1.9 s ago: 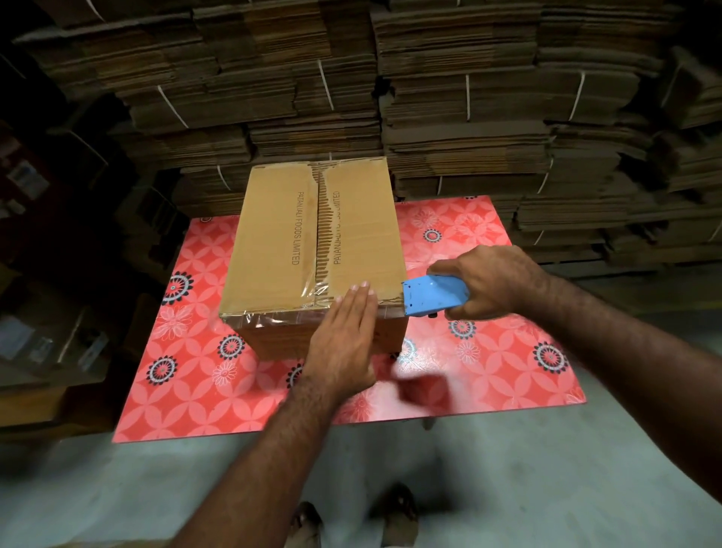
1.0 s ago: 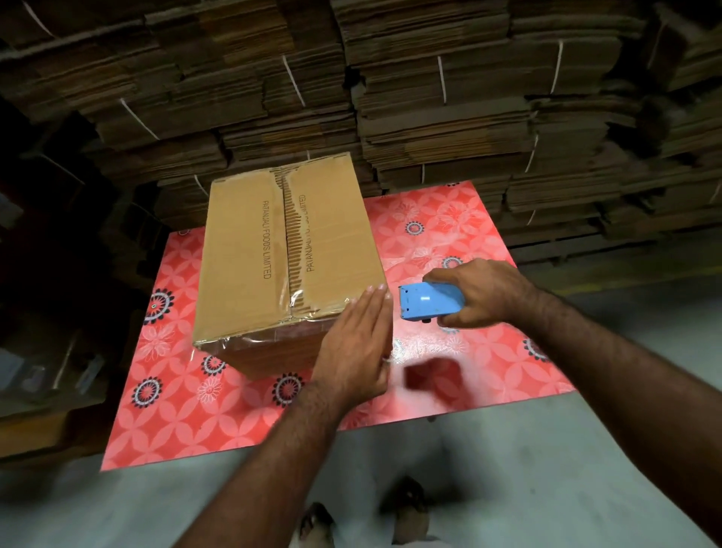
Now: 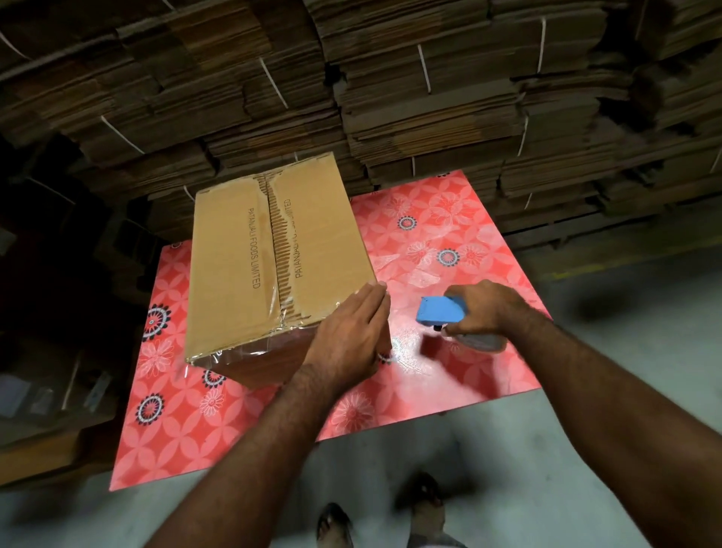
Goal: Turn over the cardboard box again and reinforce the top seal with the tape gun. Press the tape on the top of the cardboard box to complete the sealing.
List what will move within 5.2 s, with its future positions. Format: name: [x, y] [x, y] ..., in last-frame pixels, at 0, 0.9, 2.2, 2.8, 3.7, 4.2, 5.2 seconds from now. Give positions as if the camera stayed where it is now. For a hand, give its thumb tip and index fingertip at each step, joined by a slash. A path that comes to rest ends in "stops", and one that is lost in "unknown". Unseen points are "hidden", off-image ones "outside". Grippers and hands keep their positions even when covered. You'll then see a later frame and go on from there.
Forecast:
left hand: [364, 348]/[379, 299] [232, 329]/[233, 304] [154, 388]/[134, 346] [158, 349]/[193, 333] [179, 349]/[172, 319] [178, 351]/[168, 319] [98, 360]/[188, 327]
right hand: [444, 331]/[450, 299] [310, 300]/[309, 284] [192, 346]/[223, 316] [207, 346]/[219, 314] [225, 356]/[216, 314] [217, 377]/[212, 313] [215, 381]/[206, 311]

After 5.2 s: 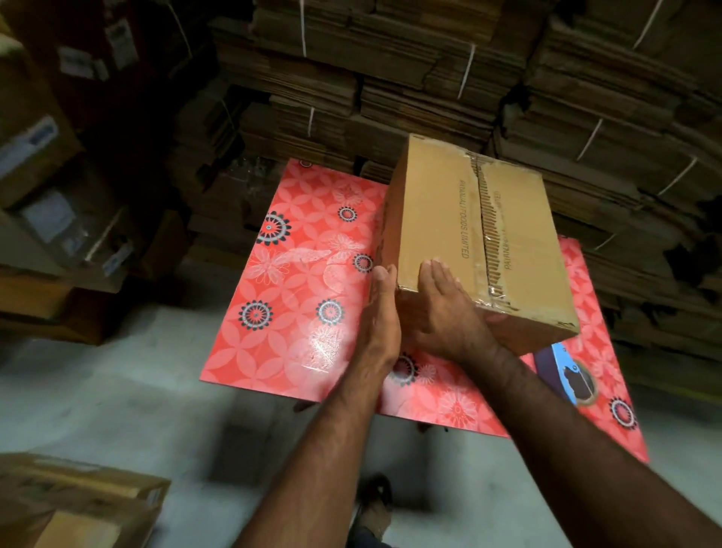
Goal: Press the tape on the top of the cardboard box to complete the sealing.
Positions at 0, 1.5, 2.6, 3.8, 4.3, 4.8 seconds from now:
left hand: [386, 266]/[397, 266] [390, 296]/[416, 268] [453, 306]/[466, 288] [483, 338]/[502, 291] [488, 318]/[504, 293] [489, 329]/[515, 289]
right hand: [410, 329]/[427, 260] [432, 294]/[429, 271] [490, 303]/[491, 283] [529, 333]/[535, 298] [524, 318]/[521, 295] [524, 337]/[548, 296]

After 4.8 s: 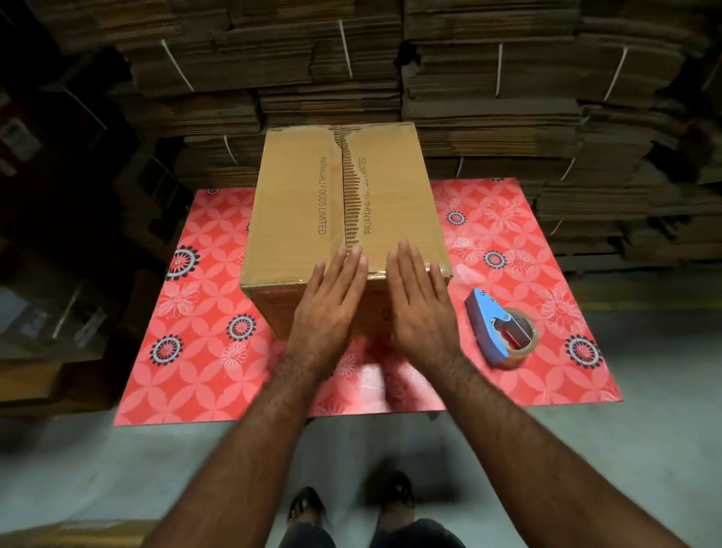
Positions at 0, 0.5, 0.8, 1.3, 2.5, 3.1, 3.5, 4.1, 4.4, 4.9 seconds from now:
left hand: [342, 304]/[359, 256] [366, 332]/[368, 289] [390, 271]/[391, 245] [395, 290]/[414, 248] [441, 268]/[439, 260] [436, 286]/[434, 243] [386, 296]/[417, 251] [389, 301]/[419, 256] [386, 293]/[414, 247] [387, 282]/[406, 238]
right hand: [401, 301]/[401, 252] [400, 328]/[402, 286] [411, 264]/[412, 238] [436, 268]/[450, 234] [458, 278]/[443, 266] [472, 283]/[459, 266] [429, 278]/[445, 256] [444, 287]/[459, 248] [436, 259]/[440, 241] [445, 248]/[441, 243]

